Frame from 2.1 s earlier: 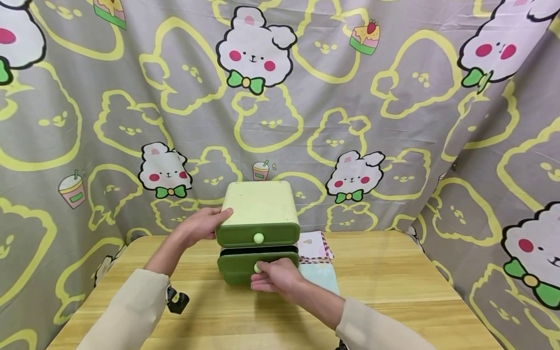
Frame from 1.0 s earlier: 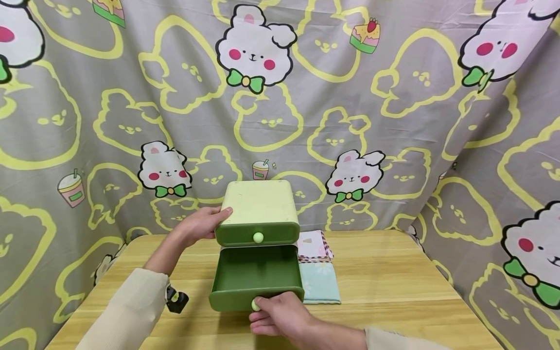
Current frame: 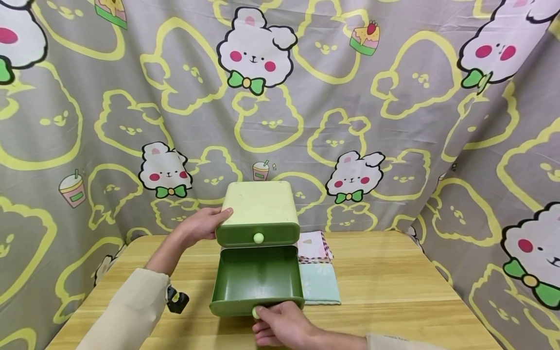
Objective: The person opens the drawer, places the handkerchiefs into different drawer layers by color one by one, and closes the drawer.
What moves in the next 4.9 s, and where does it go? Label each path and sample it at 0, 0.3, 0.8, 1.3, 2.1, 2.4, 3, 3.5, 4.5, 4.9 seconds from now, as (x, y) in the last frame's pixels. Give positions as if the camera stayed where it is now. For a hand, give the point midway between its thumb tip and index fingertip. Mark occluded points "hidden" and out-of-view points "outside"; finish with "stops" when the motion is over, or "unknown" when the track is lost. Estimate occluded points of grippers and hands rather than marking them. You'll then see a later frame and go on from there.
mint green folded handkerchief: (319, 284) (319, 284) (319, 284) (319, 284) (319, 284) (319, 284) (319, 284) (316, 280) (313, 275) (310, 272)
right hand: (253, 321) (257, 332) (270, 301) (301, 253) (331, 259) (333, 265) (331, 271) (325, 272) (321, 273) (319, 266)

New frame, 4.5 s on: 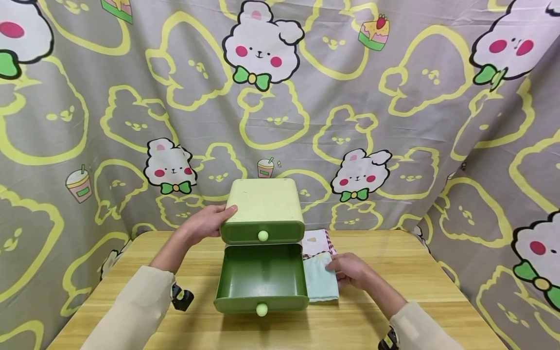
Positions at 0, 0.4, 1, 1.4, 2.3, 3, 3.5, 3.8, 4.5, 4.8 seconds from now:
mint green folded handkerchief: (320, 277) (319, 274) (321, 266) (323, 258) (291, 263) (258, 272) (259, 276) (260, 279) (266, 281) (264, 273)
right hand: (325, 272) (324, 265) (327, 255) (330, 243) (297, 243) (263, 252) (267, 259) (271, 270) (279, 275) (284, 273)

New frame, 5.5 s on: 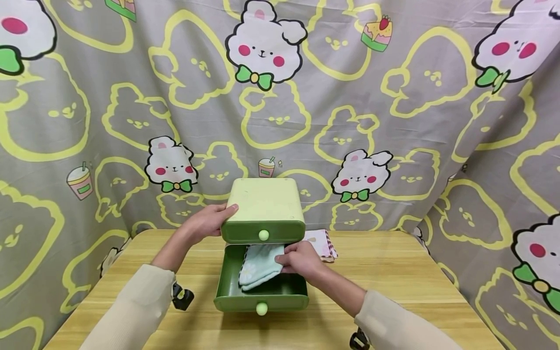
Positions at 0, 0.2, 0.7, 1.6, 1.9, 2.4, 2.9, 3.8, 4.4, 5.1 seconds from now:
green plastic drawer with round knob: (262, 293) (262, 293) (262, 293) (262, 293) (262, 293) (262, 293) (262, 296) (262, 280) (261, 262) (262, 253)
right hand: (278, 263) (278, 263) (278, 265) (284, 258) (276, 263) (256, 303) (259, 333) (255, 301) (260, 274) (260, 261)

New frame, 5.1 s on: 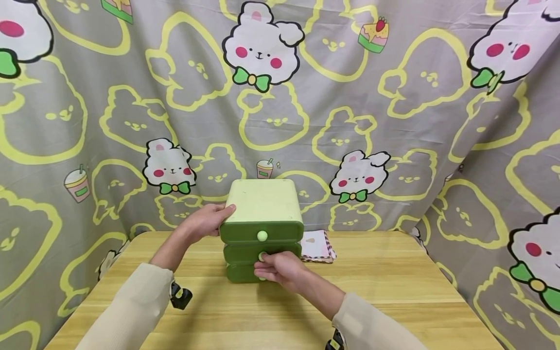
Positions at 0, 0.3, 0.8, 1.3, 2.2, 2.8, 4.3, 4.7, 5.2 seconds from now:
green plastic drawer with round knob: (249, 274) (249, 274) (249, 274) (258, 274) (259, 273) (258, 277) (260, 300) stops
right hand: (259, 262) (259, 262) (262, 278) (260, 280) (259, 281) (259, 285) (256, 333) (255, 337) (271, 327)

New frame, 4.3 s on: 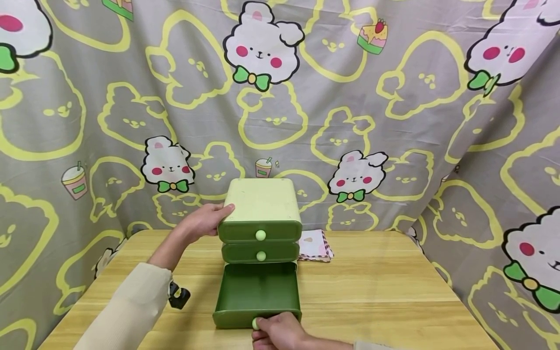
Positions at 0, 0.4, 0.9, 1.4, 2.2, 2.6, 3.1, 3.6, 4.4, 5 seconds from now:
right hand: (254, 331) (253, 335) (269, 325) (314, 265) (333, 228) (332, 235) (329, 238) (323, 241) (322, 243) (321, 235)

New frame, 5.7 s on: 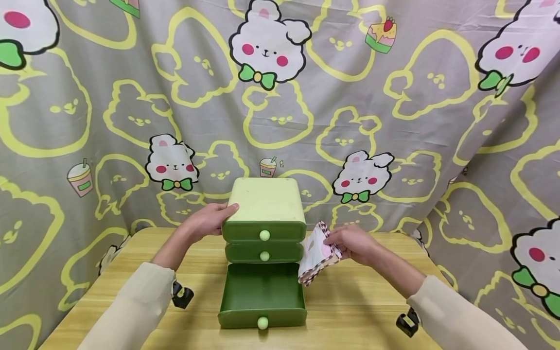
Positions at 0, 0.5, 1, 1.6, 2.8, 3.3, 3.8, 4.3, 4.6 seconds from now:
white handkerchief with checkered trim: (318, 254) (304, 273) (284, 283) (271, 288) (263, 282) stops
right hand: (323, 247) (312, 263) (292, 273) (282, 281) (278, 279) (282, 277) (282, 279) (268, 321) (264, 337)

